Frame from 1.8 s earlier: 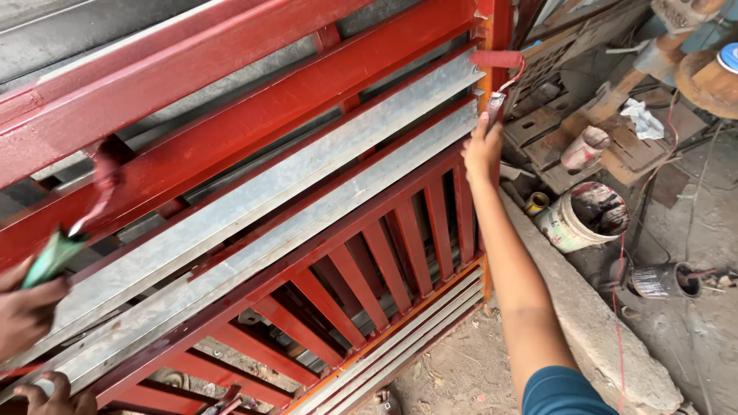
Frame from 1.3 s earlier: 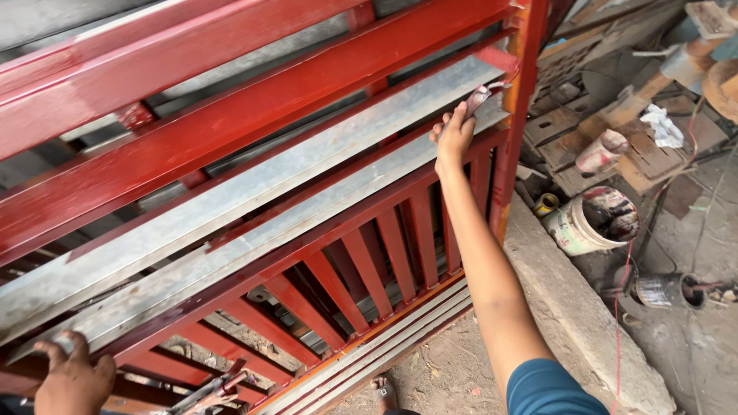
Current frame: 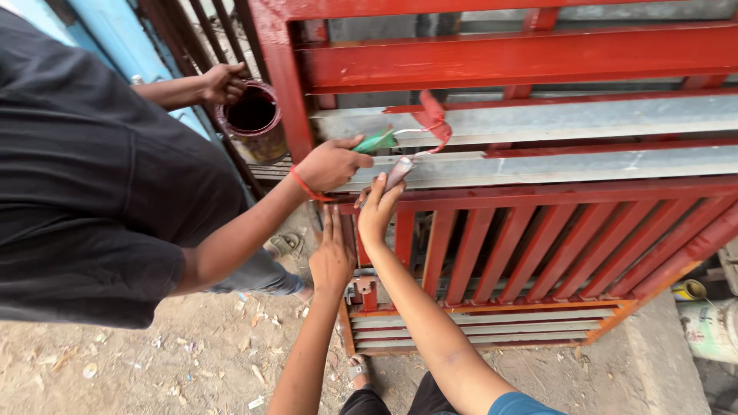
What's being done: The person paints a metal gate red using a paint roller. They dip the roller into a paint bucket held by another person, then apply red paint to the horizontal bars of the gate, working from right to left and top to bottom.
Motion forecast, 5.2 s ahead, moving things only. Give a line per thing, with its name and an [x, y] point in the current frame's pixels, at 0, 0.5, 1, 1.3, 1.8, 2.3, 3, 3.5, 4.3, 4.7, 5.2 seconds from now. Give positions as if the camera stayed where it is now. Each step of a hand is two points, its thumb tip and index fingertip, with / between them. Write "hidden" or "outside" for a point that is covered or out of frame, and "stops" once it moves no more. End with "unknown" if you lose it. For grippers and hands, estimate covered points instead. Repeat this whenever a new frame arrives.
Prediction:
small paint roller with gray handle: [420, 148] [333, 160] [418, 157] [521, 142] [517, 88] [378, 86] [372, 87] [606, 84] outside outside outside
left hand: [344, 241]/[331, 204] [332, 272]/[325, 272] [338, 267]/[339, 245] [370, 263]/[372, 243] [354, 280]/[357, 262] [306, 296]/[311, 278] [320, 291]/[322, 274] [444, 261]/[444, 232] [531, 273]/[531, 247] [497, 280]/[493, 253] [519, 220]/[517, 183]
right hand: [380, 177]/[385, 173] [301, 191]/[309, 187] [401, 190]/[392, 198] [500, 167]/[485, 166] [488, 98]/[473, 103] [349, 103]/[342, 111] [359, 117]/[352, 129] [588, 112]/[565, 120] outside outside [716, 99]/[689, 111]

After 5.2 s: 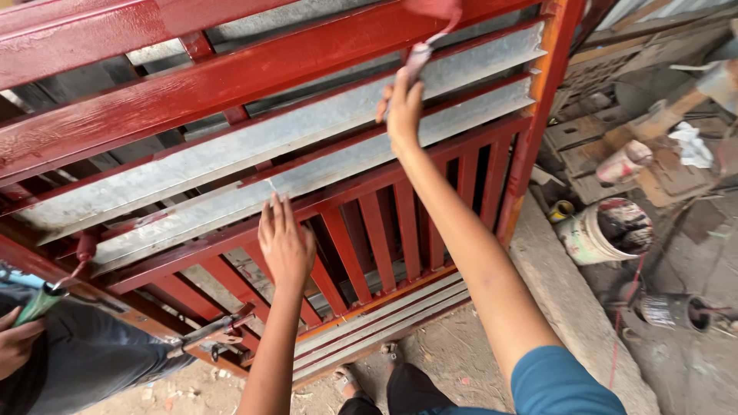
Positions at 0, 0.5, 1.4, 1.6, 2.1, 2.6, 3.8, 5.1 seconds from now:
small paint roller with gray handle: [423, 44] [447, 136] [526, 71] [523, 78] [526, 79] [520, 67] [473, 79] [408, 114]
left hand: [303, 228]/[282, 196] [312, 204]/[273, 189] [307, 192]/[257, 194] [308, 195]/[260, 195] [308, 196]/[259, 195] [312, 191]/[264, 193] [305, 189]/[232, 201] [248, 206]/[169, 230]
right hand: [403, 69]/[397, 84] [456, 162]/[467, 143] [527, 106]/[540, 86] [528, 110]/[539, 93] [535, 108]/[544, 91] [521, 101]/[529, 84] [477, 117]/[485, 95] [414, 149]/[423, 125]

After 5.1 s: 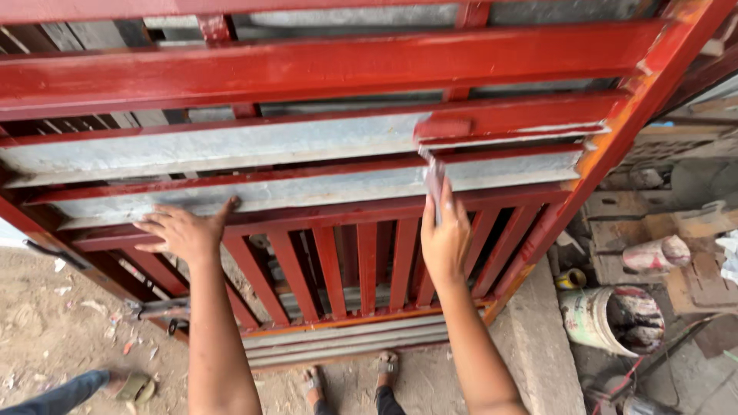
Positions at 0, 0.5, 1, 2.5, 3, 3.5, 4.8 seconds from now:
small paint roller with gray handle: [434, 159] [409, 151] [381, 174] [286, 181] [247, 178] [225, 171] [151, 194]
left hand: [239, 201]/[150, 203] [239, 201]/[154, 201] [242, 200]/[157, 202] [174, 203]/[106, 207] [177, 205]/[121, 208] [175, 202]/[122, 208] [136, 225]/[98, 198]
right hand: [429, 199]/[446, 175] [404, 193]/[421, 172] [381, 203]/[396, 179] [284, 220]/[299, 188] [249, 222]/[263, 192] [228, 221]/[241, 189] [151, 226]/[168, 197]

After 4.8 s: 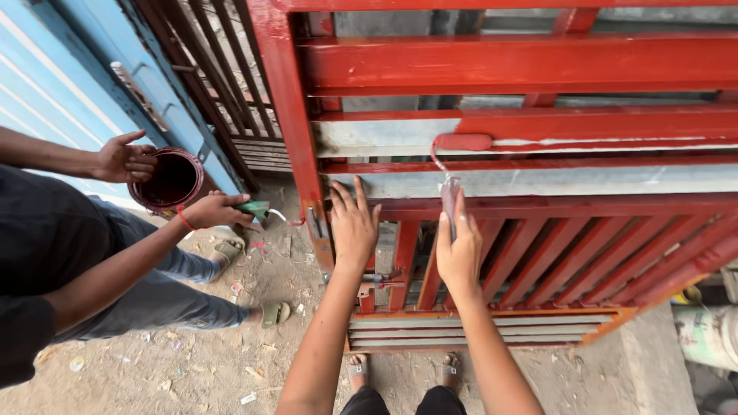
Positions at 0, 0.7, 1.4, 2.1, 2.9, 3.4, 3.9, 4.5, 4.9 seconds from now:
small paint roller with gray handle: [451, 176] [408, 175] [369, 174] [332, 177] [381, 175] [361, 178] [357, 184] [356, 184] [391, 179]
left hand: [379, 203]/[353, 176] [377, 210]/[348, 179] [364, 203]/[351, 177] [368, 207]/[356, 181] [370, 208]/[353, 178] [362, 209]/[354, 181] [365, 208]/[353, 182] [363, 209]/[351, 182] [369, 214]/[352, 182]
right hand: [448, 206]/[466, 180] [404, 207]/[421, 179] [364, 206]/[380, 174] [324, 215]/[343, 180] [393, 214]/[371, 200] [371, 207]/[351, 200] [363, 216]/[346, 219] [358, 219]/[348, 225] [390, 216]/[388, 219]

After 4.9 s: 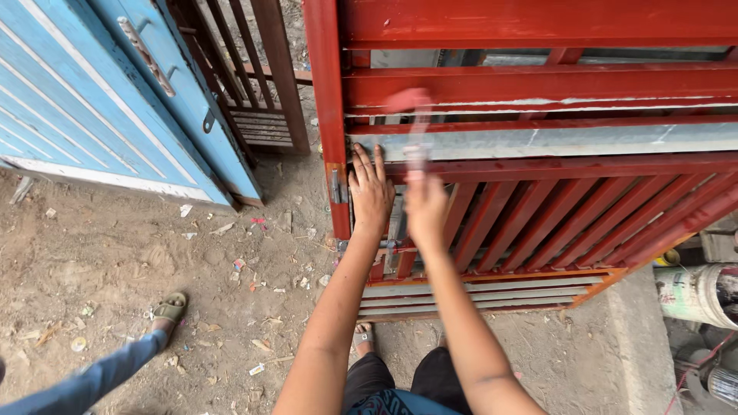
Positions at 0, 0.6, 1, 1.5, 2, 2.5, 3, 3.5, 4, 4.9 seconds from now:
small paint roller with gray handle: [415, 138] [504, 124] [481, 132] [521, 125] [632, 129] [572, 132] [686, 133] [614, 130] outside outside
left hand: [387, 177]/[372, 144] [388, 179]/[373, 144] [386, 180]/[372, 146] [382, 178]/[371, 145] [384, 177]/[370, 145] [464, 164]/[445, 145] [457, 167]/[437, 148] [450, 172]/[439, 146] [447, 168]/[433, 143] [453, 172]/[439, 142]
right hand: [416, 175]/[410, 179] [511, 151]/[518, 136] [485, 164]/[486, 153] [527, 157]/[520, 154] [634, 157]/[634, 156] [581, 164]/[599, 144] [691, 166]/[707, 150] [620, 160]/[600, 168] outside outside

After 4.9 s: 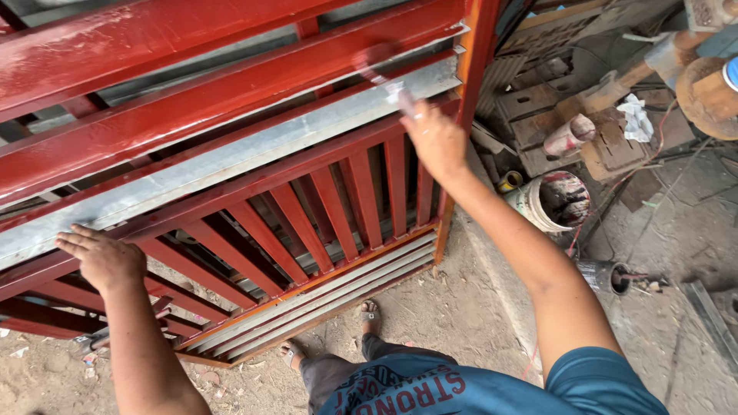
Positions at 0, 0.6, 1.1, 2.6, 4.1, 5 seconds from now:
small paint roller with gray handle: [390, 84] [480, 44] [445, 68] [384, 80] [63, 182] [260, 125]
left hand: [106, 236]/[59, 216] [113, 235]/[59, 217] [114, 236]/[60, 219] [103, 237]/[51, 209] [114, 236]/[103, 201] [110, 237]/[100, 206]
right hand: [404, 120]/[416, 97] [490, 76]/[512, 67] [459, 102]/[479, 85] [390, 111]/[400, 109] [78, 214]/[90, 213] [283, 149]/[280, 165]

